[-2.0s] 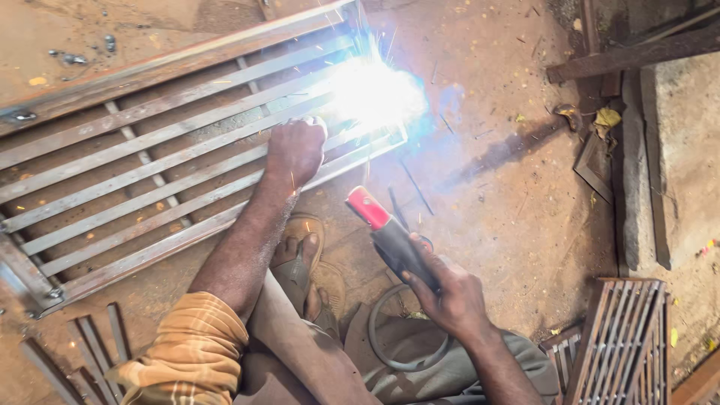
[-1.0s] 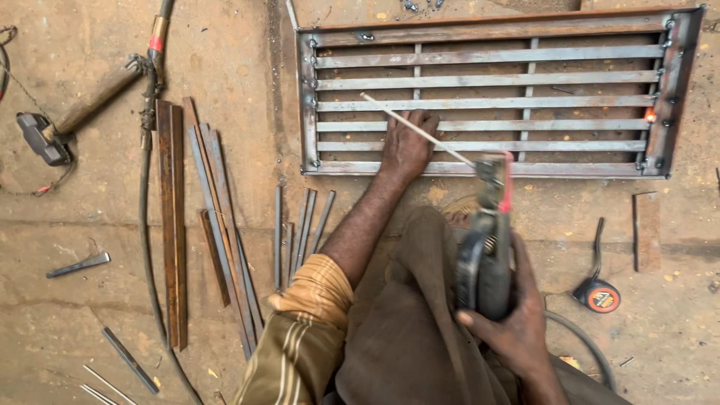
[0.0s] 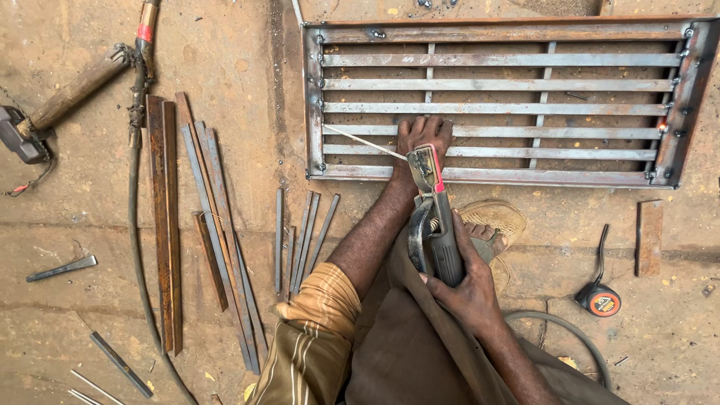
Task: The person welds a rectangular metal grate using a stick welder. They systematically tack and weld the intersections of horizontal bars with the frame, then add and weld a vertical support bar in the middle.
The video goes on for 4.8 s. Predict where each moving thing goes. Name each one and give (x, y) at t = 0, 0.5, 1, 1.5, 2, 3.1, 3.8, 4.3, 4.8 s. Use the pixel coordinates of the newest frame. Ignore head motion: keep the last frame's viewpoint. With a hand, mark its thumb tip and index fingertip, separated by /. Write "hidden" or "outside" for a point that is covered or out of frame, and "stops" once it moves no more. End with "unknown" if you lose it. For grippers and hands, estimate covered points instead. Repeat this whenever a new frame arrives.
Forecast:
black and red welding electrode holder: (436, 219) (431, 217) (426, 220) (431, 218) (431, 219) (432, 219) (429, 219) (441, 217) (696, 344)
left hand: (450, 140)/(446, 127) (441, 138)/(445, 126) (442, 140)/(446, 128) (447, 139)/(447, 126) (437, 143)/(445, 127) (446, 141)/(448, 128) (450, 140)/(447, 128) (465, 148)/(465, 134) (549, 167)/(557, 145)
right hand: (426, 281)/(458, 213) (419, 278)/(453, 213) (417, 281)/(451, 211) (418, 278)/(452, 211) (416, 279)/(451, 211) (424, 280)/(450, 213) (419, 280)/(448, 211) (425, 277)/(458, 212) (651, 395)/(717, 364)

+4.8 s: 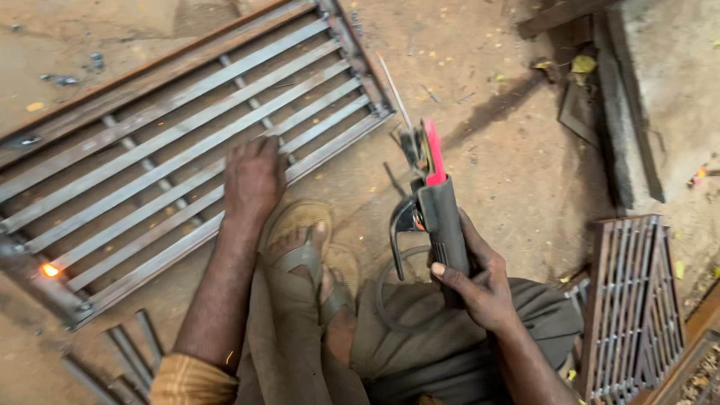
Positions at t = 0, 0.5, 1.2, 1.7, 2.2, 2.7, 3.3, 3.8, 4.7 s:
black and red welding electrode holder: (436, 214) (432, 240) (414, 218) (408, 222) (404, 220) (402, 220) (447, 218) (512, 218) (287, 273)
left hand: (283, 160)/(276, 140) (327, 128)/(327, 130) (330, 125)/(328, 133) (330, 129)/(330, 131) (327, 127)/(327, 127) (325, 133)/(327, 135) (325, 133)/(325, 130) (296, 162)/(298, 155) (229, 214)/(229, 206)
right hand: (439, 268)/(455, 216) (446, 292)/(463, 247) (431, 258)/(439, 220) (425, 260)/(431, 220) (424, 257)/(428, 217) (422, 257)/(425, 216) (440, 265)/(467, 221) (572, 262)/(486, 219) (314, 348)/(306, 252)

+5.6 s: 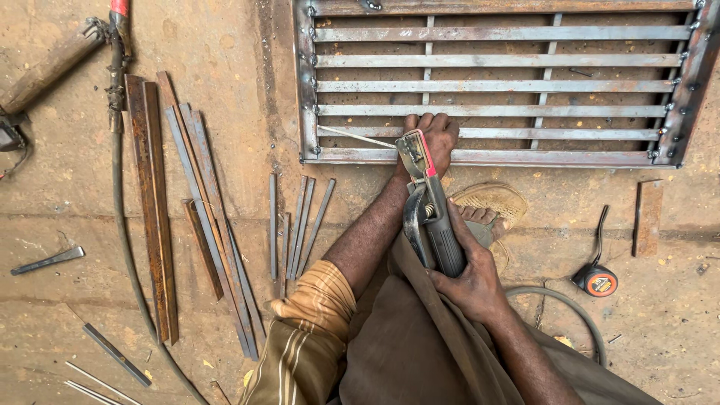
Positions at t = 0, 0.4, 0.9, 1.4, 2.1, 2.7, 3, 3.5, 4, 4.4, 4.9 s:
black and red welding electrode holder: (433, 205) (430, 208) (427, 207) (427, 205) (424, 203) (425, 203) (436, 220) outside outside (700, 394) (719, 395)
short gray steel bar: (273, 227) (273, 227) (273, 227) (273, 227) (273, 227) (273, 227) (273, 227) (273, 227) (273, 227) (271, 223) (427, 108)
left hand: (443, 141)/(452, 127) (443, 143)/(446, 137) (441, 144)/(449, 129) (444, 142)/(451, 128) (442, 142)/(450, 126) (446, 141)/(457, 126) (459, 145)/(464, 131) (448, 158)/(450, 145) (272, 228)/(266, 219) (278, 235)/(266, 231) (422, 125)/(414, 112)
right hand: (428, 275)/(453, 202) (424, 277)/(450, 202) (420, 277)/(448, 201) (427, 275)/(446, 199) (422, 274)/(444, 198) (431, 273)/(445, 200) (424, 291)/(463, 214) (682, 347)/(622, 304) outside/(691, 360) outside/(692, 382) outside/(714, 380)

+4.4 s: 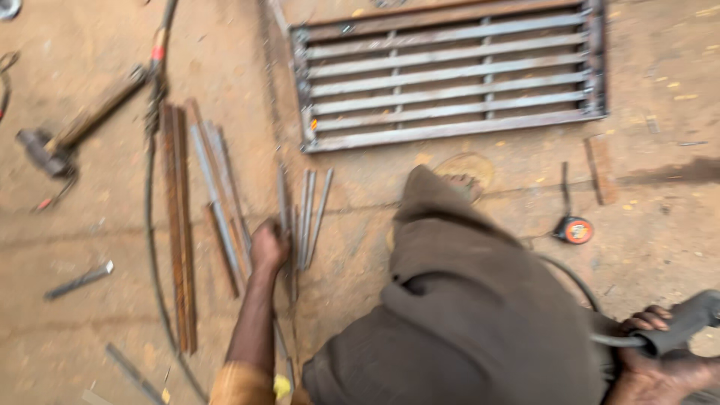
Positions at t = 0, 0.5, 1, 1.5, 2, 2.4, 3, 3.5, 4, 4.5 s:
black and red welding electrode holder: (681, 324) (691, 314) (687, 310) (664, 290) (692, 300) (705, 303) (711, 314) (666, 250) (655, 254) (638, 250)
short gray steel bar: (283, 211) (402, 98) (416, 80) (413, 81) (413, 85) (414, 88) (415, 86) stops
left hand: (289, 230)/(278, 227) (400, 117)/(393, 110) (419, 92)/(404, 59) (413, 92)/(398, 65) (414, 96)/(401, 69) (414, 101)/(402, 73) (419, 99)/(405, 68) (418, 95)/(402, 67) (418, 95)/(403, 69) (426, 76)/(407, 61)
right hand: outside/(670, 314) outside/(686, 306) outside/(677, 307) (695, 318)/(653, 291) (667, 301)/(683, 304) (677, 291)/(696, 309) outside/(703, 301) (702, 269)/(668, 243) (690, 267)/(652, 248) (681, 266)/(634, 248)

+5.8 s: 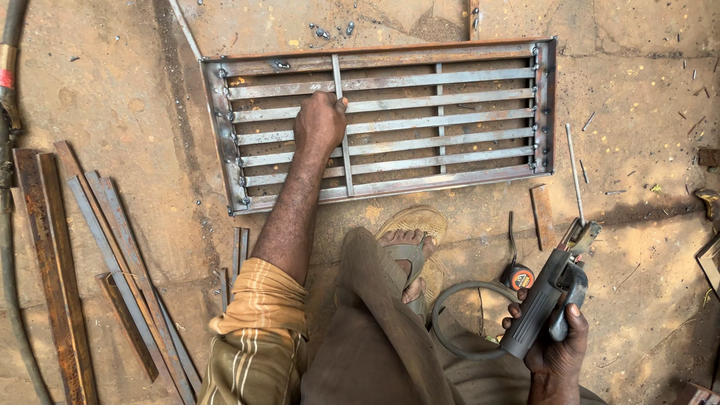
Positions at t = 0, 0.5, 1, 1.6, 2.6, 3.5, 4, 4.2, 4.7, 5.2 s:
black and red welding electrode holder: (549, 290) (495, 251) (424, 174) (435, 171) (426, 171) (405, 162) stops
left hand: (345, 104)/(339, 115) (350, 100)/(339, 102) (349, 101)/(338, 103) (351, 96)/(331, 96) (350, 97)/(323, 100) (350, 96)/(311, 95) (346, 94)/(310, 80) (342, 92)/(310, 75) (348, 94)/(316, 89) (349, 94)/(311, 89)
right hand: (575, 308)/(535, 287) (464, 281)/(506, 237) (385, 228)/(442, 166) (408, 207)/(455, 158) (386, 225)/(442, 163) (368, 218)/(422, 155) (368, 219)/(419, 154) (368, 218)/(419, 154) stops

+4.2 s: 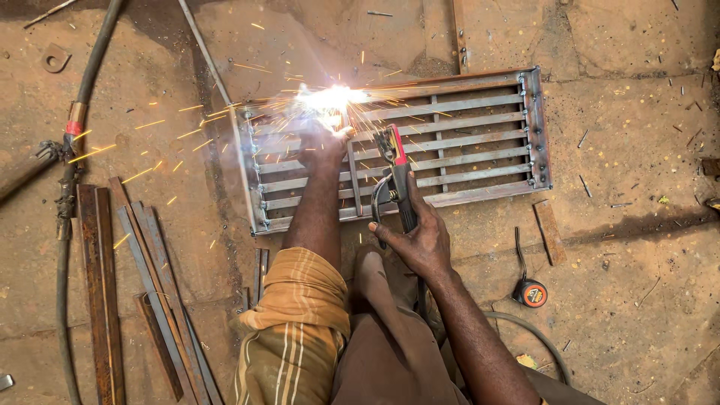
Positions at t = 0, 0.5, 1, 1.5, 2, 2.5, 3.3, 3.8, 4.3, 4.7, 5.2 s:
black and red welding electrode holder: (401, 178) (400, 178) (398, 179) (396, 181) (508, 239) (568, 342) (531, 292) (545, 259) (481, 207) (467, 207) (459, 205)
short gray steel bar: (352, 156) (353, 158) (352, 158) (351, 159) (348, 160) (352, 161) (347, 166) stops
left hand: (349, 132)/(321, 120) (353, 132)/(326, 130) (354, 131)/(322, 130) (353, 135)/(323, 135) (351, 138)/(326, 141) (360, 166)/(341, 169) (354, 184)/(341, 188) (358, 189)/(344, 196) (345, 178)/(336, 169) (347, 179)/(338, 168) (339, 168)/(338, 168)
right hand: (372, 230)/(413, 170) (373, 229)/(415, 171) (369, 228)/(413, 171) (366, 228)/(411, 170) (495, 259)/(515, 233) (598, 372)/(551, 350) (523, 345)/(546, 290) (560, 327)/(565, 245) (501, 258)/(507, 204) (487, 254)/(488, 203) (482, 257)/(479, 202)

